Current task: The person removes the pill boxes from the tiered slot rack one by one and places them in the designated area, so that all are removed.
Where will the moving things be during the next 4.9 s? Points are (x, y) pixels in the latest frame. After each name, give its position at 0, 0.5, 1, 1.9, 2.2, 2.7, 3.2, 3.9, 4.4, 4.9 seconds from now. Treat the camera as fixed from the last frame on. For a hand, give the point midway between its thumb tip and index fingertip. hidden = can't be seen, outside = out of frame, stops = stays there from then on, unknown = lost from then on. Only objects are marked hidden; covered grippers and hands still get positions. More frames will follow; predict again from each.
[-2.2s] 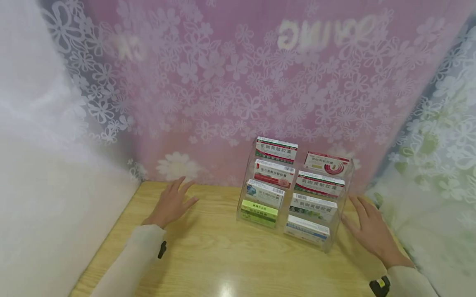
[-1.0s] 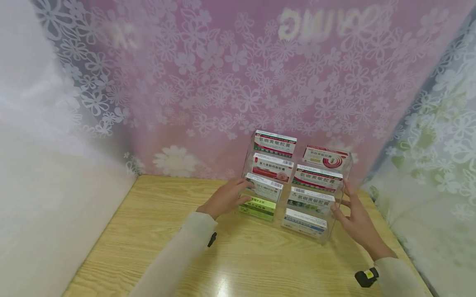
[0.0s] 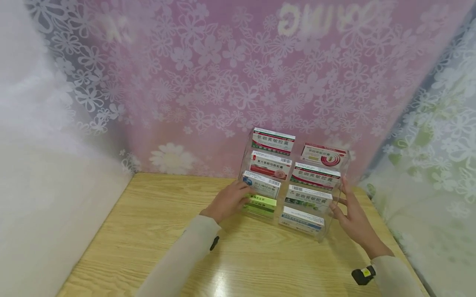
lime green pill box: (259, 205) (249, 188) (202, 180) (166, 200) (166, 199) (167, 197) (161, 191) stops
left hand: (258, 197) (246, 182) (202, 174) (167, 189) (164, 188) (164, 199) (155, 194) (153, 193) (191, 179) (249, 192)

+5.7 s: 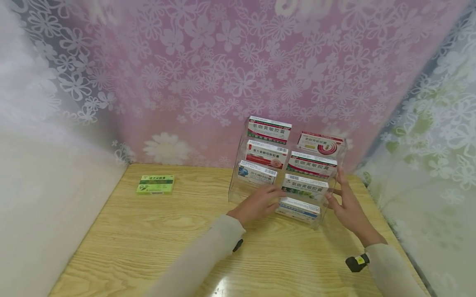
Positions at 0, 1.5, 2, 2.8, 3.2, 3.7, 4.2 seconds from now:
white pill box with blue stripe: (298, 210) (250, 177) (220, 173) (190, 183) stops
left hand: (288, 200) (240, 169) (211, 163) (183, 171) (184, 178) (186, 189) (219, 170)

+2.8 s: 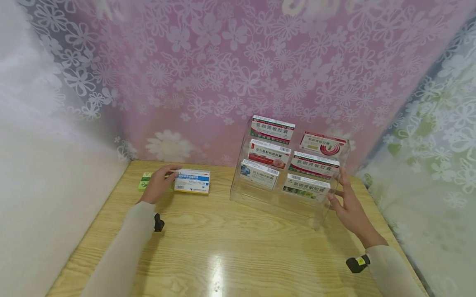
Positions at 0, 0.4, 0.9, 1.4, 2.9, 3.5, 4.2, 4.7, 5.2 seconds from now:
white pill box with blue figure: (260, 174) (260, 174) (260, 174) (260, 174) (260, 163) (188, 166) (150, 199) stops
left hand: (186, 169) (186, 176) (187, 187) (221, 169) (255, 156) (186, 159) (150, 187) stops

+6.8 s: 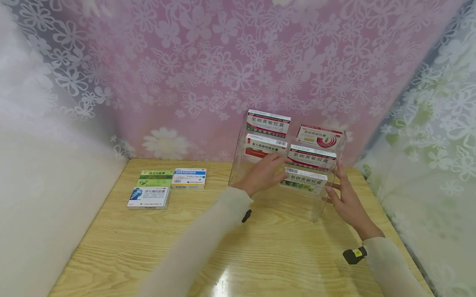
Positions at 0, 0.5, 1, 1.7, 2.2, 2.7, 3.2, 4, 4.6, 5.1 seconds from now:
white pill box with green pictures: (304, 181) (304, 181) (279, 161) (213, 167) (188, 196) stops
left hand: (294, 169) (296, 173) (271, 154) (207, 160) (182, 186) (182, 189) (180, 189) (227, 150) (259, 139) (264, 140)

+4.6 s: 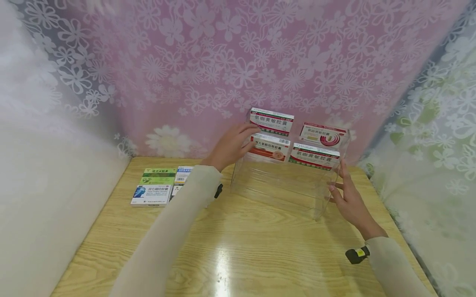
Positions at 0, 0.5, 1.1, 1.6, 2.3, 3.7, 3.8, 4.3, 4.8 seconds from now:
white pill box with red-orange band: (269, 147) (269, 148) (271, 133) (237, 136) (176, 177) (147, 217) (146, 217) (150, 218) (150, 218)
left hand: (262, 137) (267, 139) (265, 126) (229, 129) (168, 168) (145, 196) (145, 197) (160, 181) (216, 159)

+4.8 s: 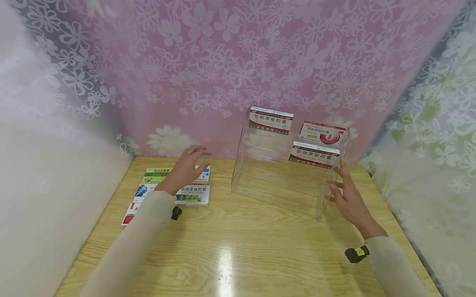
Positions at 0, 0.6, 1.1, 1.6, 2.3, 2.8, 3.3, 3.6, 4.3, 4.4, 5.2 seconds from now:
white pill box with red and green trim: (314, 155) (314, 155) (315, 155) (312, 151) (254, 153) (205, 179) (190, 214) (187, 216) stops
left hand: (216, 158) (279, 146) (304, 147) (301, 144) (243, 146) (196, 172) (182, 203) (180, 206) (182, 202) (182, 202) (226, 139)

